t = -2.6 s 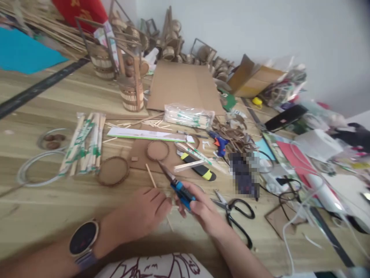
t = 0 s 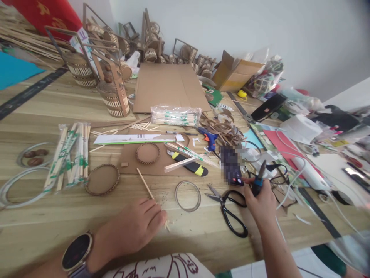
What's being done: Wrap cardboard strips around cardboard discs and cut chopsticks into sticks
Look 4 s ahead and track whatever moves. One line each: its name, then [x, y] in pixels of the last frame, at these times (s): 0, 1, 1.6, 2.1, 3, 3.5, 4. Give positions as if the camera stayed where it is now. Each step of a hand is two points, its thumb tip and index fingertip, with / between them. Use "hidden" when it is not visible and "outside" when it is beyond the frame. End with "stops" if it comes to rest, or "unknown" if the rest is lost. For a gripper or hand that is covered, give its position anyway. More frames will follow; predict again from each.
blue-handled pliers: [258, 181] [253, 160] [254, 159] [257, 165] [170, 208] [168, 204] [168, 205]
left hand: [160, 217]/[161, 222] [160, 215]/[162, 221] [160, 215]/[162, 218] [160, 214]/[161, 219] [154, 195]/[147, 216] [155, 196]/[157, 214] [154, 197]/[152, 214]
right hand: [245, 184]/[248, 182] [243, 166]/[245, 164] [244, 166]/[246, 164] [245, 169]/[246, 167] [173, 232]/[165, 222] [171, 232]/[161, 217] [172, 229]/[161, 219]

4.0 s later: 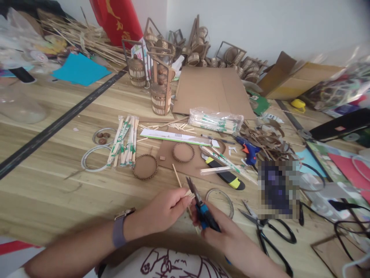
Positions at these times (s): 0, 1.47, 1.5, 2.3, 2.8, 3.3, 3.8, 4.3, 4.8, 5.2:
blue-handled pliers: [202, 208] [185, 201] [185, 201] [210, 204] [222, 186] [228, 183] [238, 184] [222, 197] [204, 199] [219, 213]
wooden chopstick: [182, 189] [182, 189] [182, 189] [209, 220] [217, 185] [217, 196] [220, 183] [187, 172] [191, 169] [196, 170]
bunch of short cut sticks: [190, 195] [152, 146] stops
left hand: [193, 196]/[188, 212] [151, 150]/[149, 155] [150, 150]/[148, 155] [182, 186]/[184, 184] [191, 200]/[189, 210] [206, 219]/[198, 245] [204, 206]/[199, 224] [195, 179]/[191, 192] [200, 190]/[198, 200] [201, 189]/[195, 201]
right hand: [205, 234]/[194, 219] [193, 213]/[186, 195] [193, 213]/[186, 194] [210, 225]/[199, 218] [222, 193]/[209, 190] [213, 194]/[212, 186] [217, 187]/[216, 180] [200, 198]/[209, 185] [192, 203]/[196, 188] [214, 226]/[206, 216]

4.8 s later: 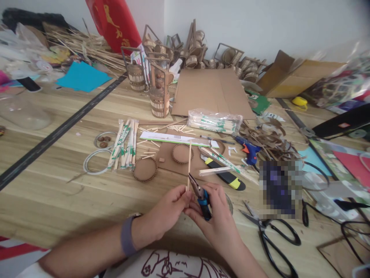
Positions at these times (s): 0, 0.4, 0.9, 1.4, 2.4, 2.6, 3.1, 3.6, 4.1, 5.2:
blue-handled pliers: [202, 200] [218, 214] [210, 214] [209, 216] [209, 216] [209, 216] [209, 216] [210, 217] [210, 216] [206, 213]
wooden chopstick: [189, 170] [193, 171] [207, 182] [207, 183] [209, 186] stops
left hand: [197, 191]/[197, 201] [198, 189]/[194, 202] [203, 205]/[202, 219] [203, 207]/[201, 220] [204, 205]/[203, 221] [204, 206]/[202, 223] [204, 206]/[203, 224] [203, 208]/[200, 221] [202, 203]/[200, 219] [202, 203]/[197, 217]
right hand: [191, 205]/[194, 189] [213, 227]/[206, 218] [211, 235]/[200, 223] [213, 239]/[202, 227] [212, 239]/[202, 228] [213, 240]/[203, 228] [215, 240]/[202, 229] [212, 235]/[203, 230] [215, 240]/[204, 229] [208, 237]/[200, 227]

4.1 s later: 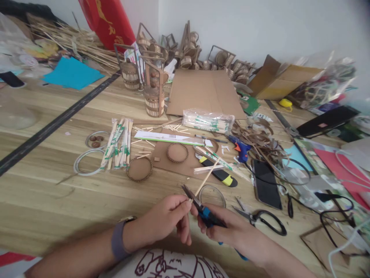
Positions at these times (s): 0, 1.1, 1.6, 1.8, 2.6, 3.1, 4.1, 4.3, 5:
blue-handled pliers: [204, 212] [200, 209] [200, 210] [201, 210] [196, 207] [191, 203] stops
wooden chopstick: [203, 183] [205, 184] [205, 184] [206, 183] [195, 174] [186, 165] [186, 167] stops
left hand: [197, 199]/[195, 216] [197, 200]/[192, 214] [196, 200]/[192, 215] [196, 199]/[192, 215] [193, 197]/[190, 214] [190, 195]/[184, 203] stops
right hand: [209, 235]/[199, 225] [203, 232]/[195, 223] [202, 230]/[198, 223] [202, 228]/[199, 223] [200, 208]/[190, 183] [273, 207]/[269, 199] [295, 214]/[288, 205] [291, 213]/[284, 205] [290, 198]/[283, 191]

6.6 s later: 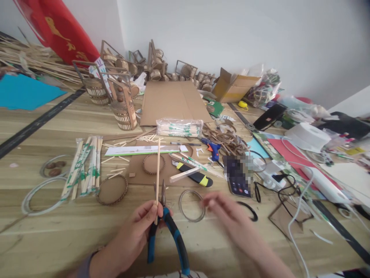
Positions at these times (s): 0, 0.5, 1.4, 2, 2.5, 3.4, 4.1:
blue-handled pliers: [164, 214] [160, 209] [180, 216] [175, 219] [175, 217] [186, 218] [175, 205]
wooden chopstick: [158, 180] [151, 173] [162, 172] [177, 183] [179, 189] [167, 171] [191, 193]
left hand: [162, 205]/[161, 217] [156, 200]/[155, 212] [155, 196]/[159, 211] [163, 206]/[164, 223] [166, 210]/[164, 232] [157, 199]/[158, 216] [153, 215]/[160, 216]

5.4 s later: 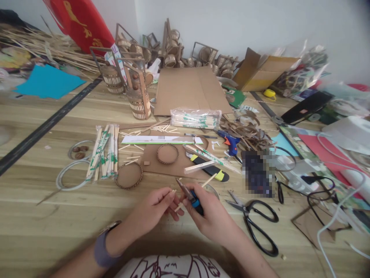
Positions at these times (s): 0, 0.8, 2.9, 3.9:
blue-handled pliers: [193, 200] [185, 201] [199, 208] [193, 209]
wooden chopstick: [202, 186] [190, 182] [177, 175] [186, 189]
left hand: [180, 190]/[179, 205] [184, 199]/[180, 215] [179, 190]/[181, 204] [187, 203]/[193, 222]
right hand: [186, 203]/[181, 196] [183, 204]/[172, 177] [204, 229]/[195, 222] [200, 231]/[190, 223]

